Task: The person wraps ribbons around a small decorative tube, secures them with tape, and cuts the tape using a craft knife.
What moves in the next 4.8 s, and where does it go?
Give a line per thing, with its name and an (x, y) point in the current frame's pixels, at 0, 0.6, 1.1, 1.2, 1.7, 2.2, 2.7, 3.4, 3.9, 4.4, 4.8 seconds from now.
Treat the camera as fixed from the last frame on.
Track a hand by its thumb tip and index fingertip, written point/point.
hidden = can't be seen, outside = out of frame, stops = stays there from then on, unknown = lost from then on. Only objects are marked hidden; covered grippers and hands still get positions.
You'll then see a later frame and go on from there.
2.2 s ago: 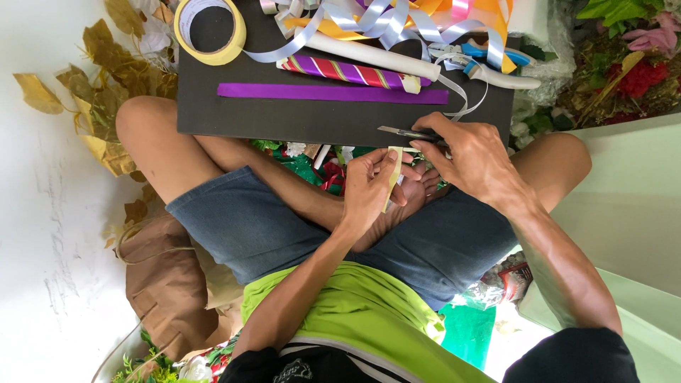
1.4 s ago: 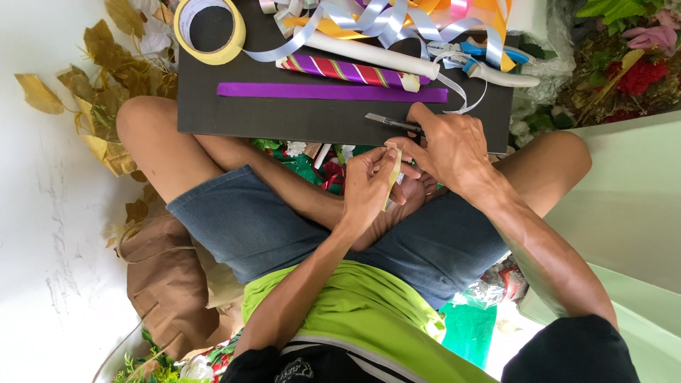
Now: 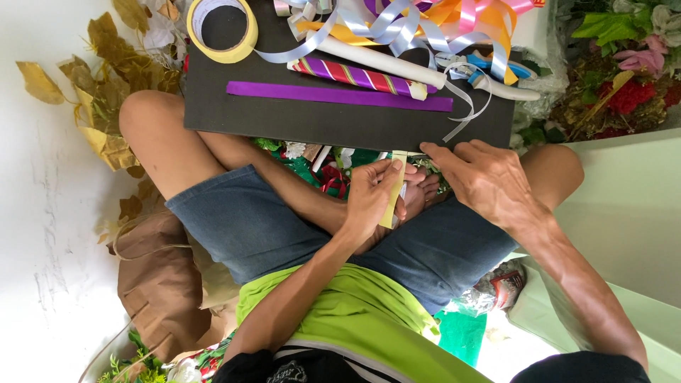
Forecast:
black craft knife: (419, 155) (405, 132) (424, 118) (425, 130) (419, 153) (424, 155) (422, 140) (397, 132) (394, 125) stops
thin roll of yellow double-sided tape: (396, 200) (394, 200) (394, 201) (395, 201) (394, 200) (393, 201) (382, 195) stops
left hand: (398, 164)/(415, 173) (404, 161)/(417, 167) (401, 165)/(417, 167) (396, 165)/(412, 172) (402, 162)/(419, 167) (397, 165)/(416, 171) (386, 159)/(402, 164) stops
right hand: (443, 158)/(428, 152) (400, 151)/(418, 129) (426, 131)/(423, 120) (439, 137)/(429, 132) (445, 159)/(425, 150) (456, 160)/(426, 147) (424, 149)/(420, 132) (402, 144)/(400, 130) (385, 145)/(403, 123) stops

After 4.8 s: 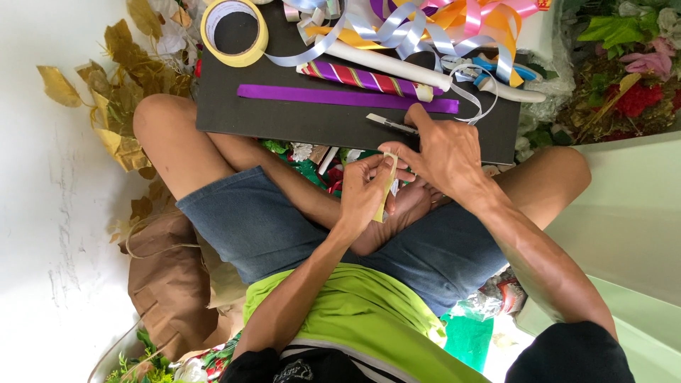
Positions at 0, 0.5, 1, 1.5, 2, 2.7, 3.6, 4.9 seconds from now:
black craft knife: (399, 126) (398, 122) (402, 123) (407, 154) (408, 154) (417, 156) (390, 134) (385, 123)
left hand: (393, 159)/(406, 161) (395, 162)/(408, 164) (390, 164)/(403, 166) (388, 164)/(403, 168) (389, 165)/(405, 168) (387, 167)/(398, 168) (373, 158)/(391, 163) (379, 160)/(390, 162)
right hand: (388, 146)/(413, 125) (383, 143)/(411, 122) (397, 133)/(412, 125) (423, 155)/(414, 152) (429, 157)/(414, 152) (439, 162)/(424, 153) (394, 144)/(395, 133) (367, 144)/(399, 122)

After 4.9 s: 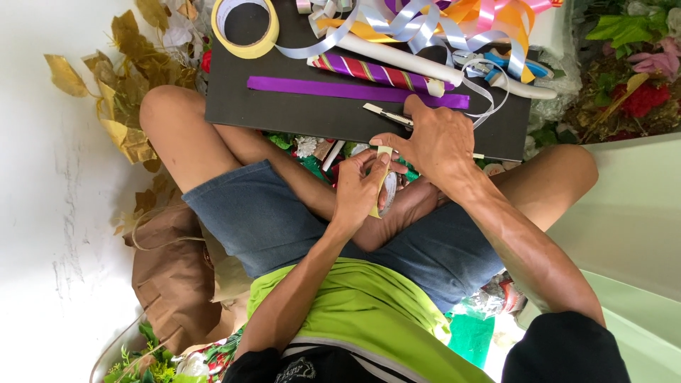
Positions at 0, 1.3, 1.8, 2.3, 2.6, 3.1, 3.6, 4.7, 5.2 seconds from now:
black craft knife: (395, 117) (402, 146) (395, 147) (412, 145) (392, 128) (385, 125) (384, 123) (379, 116) (389, 135)
thin roll of yellow double-sided tape: (384, 191) (383, 192) (383, 191) (377, 192) (373, 188) stops
left hand: (389, 154)/(400, 156) (384, 154)/(399, 158) (387, 154)/(399, 158) (379, 156)/(393, 160) (371, 148)/(387, 154) (370, 148)/(384, 154) (369, 148)/(384, 154) (371, 149)/(385, 151) (370, 150)/(382, 157)
right hand: (376, 138)/(409, 116) (426, 152)/(408, 143) (425, 152)/(401, 138) (420, 150)/(413, 139) (394, 137)/(396, 128) (389, 133)/(392, 124) (383, 137)/(392, 122) (363, 137)/(392, 118) (406, 140)/(397, 134)

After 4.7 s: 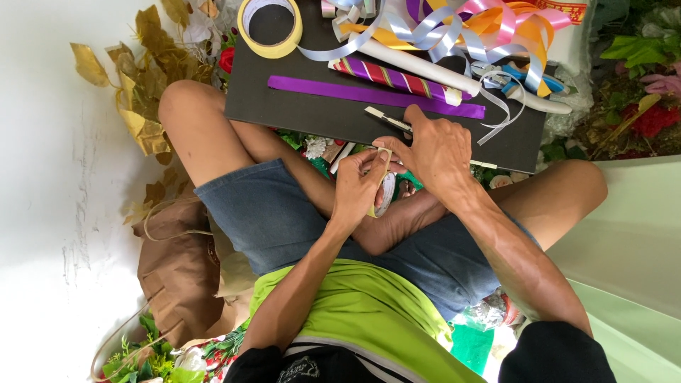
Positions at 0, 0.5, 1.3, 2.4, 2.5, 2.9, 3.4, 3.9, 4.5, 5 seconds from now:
black craft knife: (396, 122) (405, 141) (401, 150) (384, 131) (382, 130) (381, 124) (379, 125) stops
left hand: (387, 153)/(400, 156) (386, 154)/(397, 162) (387, 157)/(400, 163) (372, 150)/(385, 153) (373, 150)/(385, 153) (373, 149)/(384, 155) (373, 150)/(386, 156) (373, 149)/(385, 155) (373, 149)/(384, 154) (372, 156)/(381, 158)
right hand: (378, 141)/(408, 125) (422, 146)/(413, 140) (424, 160)/(407, 146) (390, 138)/(382, 120) (388, 139)/(382, 118) (380, 138)/(379, 112) (379, 136)/(379, 111) (379, 135)/(378, 110) (379, 139)/(379, 111) (368, 140)/(379, 109)

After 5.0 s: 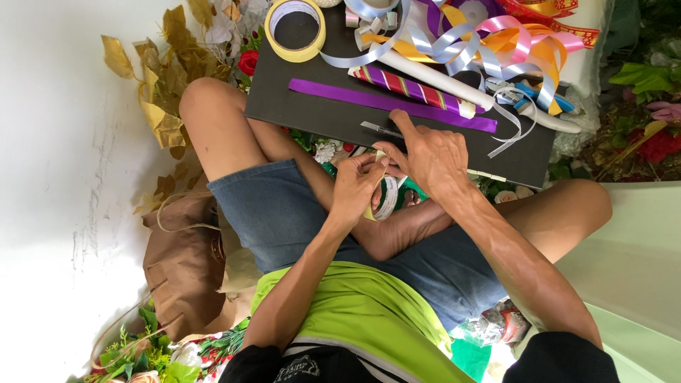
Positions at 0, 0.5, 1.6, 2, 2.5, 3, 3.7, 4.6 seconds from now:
black craft knife: (389, 132) (389, 128) (397, 154) (395, 153) (391, 152) (404, 143) (384, 132) (378, 122)
thin roll of yellow double-sided tape: (382, 197) (379, 199) (379, 200) (380, 199) (379, 199) (369, 195) stops
left hand: (385, 161)/(393, 164) (387, 159)/(394, 163) (385, 161)/(395, 170) (384, 162)/(395, 171) (386, 162)/(396, 170) (370, 156)/(384, 162) stops
right hand: (382, 146)/(395, 117) (378, 146)/(394, 118) (421, 158)/(405, 150) (420, 159)/(403, 149) (419, 159)/(397, 146) (413, 148)/(409, 138) (390, 139)/(384, 120) (368, 140)/(385, 113)

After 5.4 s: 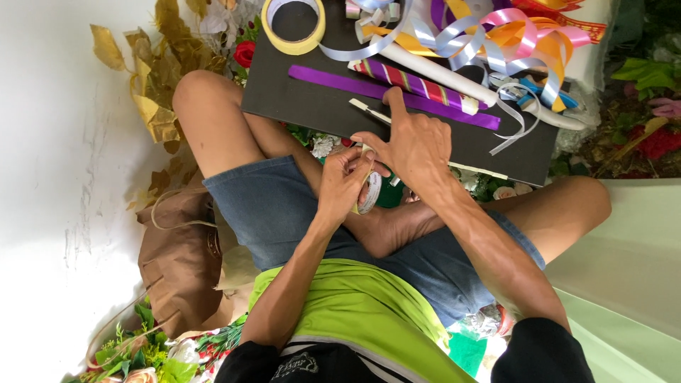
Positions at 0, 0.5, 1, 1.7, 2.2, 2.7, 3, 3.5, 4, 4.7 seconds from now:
black craft knife: (378, 114) (387, 146) (388, 149) (382, 147) (402, 141) (373, 121) (371, 121) (366, 116) (362, 115) (376, 126)
thin roll of yellow double-sided tape: (367, 190) (365, 191) (365, 191) (366, 192) (359, 190) (356, 185) (356, 185) (358, 185) (354, 184) (350, 188)
left hand: (373, 152)/(381, 160) (367, 152)/(382, 161) (368, 152)/(381, 161) (370, 151)/(385, 163) (360, 151)/(375, 159) (354, 145)/(369, 153) stops
right hand: (360, 134)/(387, 105) (401, 147)/(390, 143) (406, 151)/(394, 145) (408, 153)/(388, 142) (412, 147)/(405, 138) (380, 127)/(371, 114) (375, 131)/(371, 113) (367, 137)/(372, 109) (356, 134)/(373, 110) (389, 132)/(383, 126)

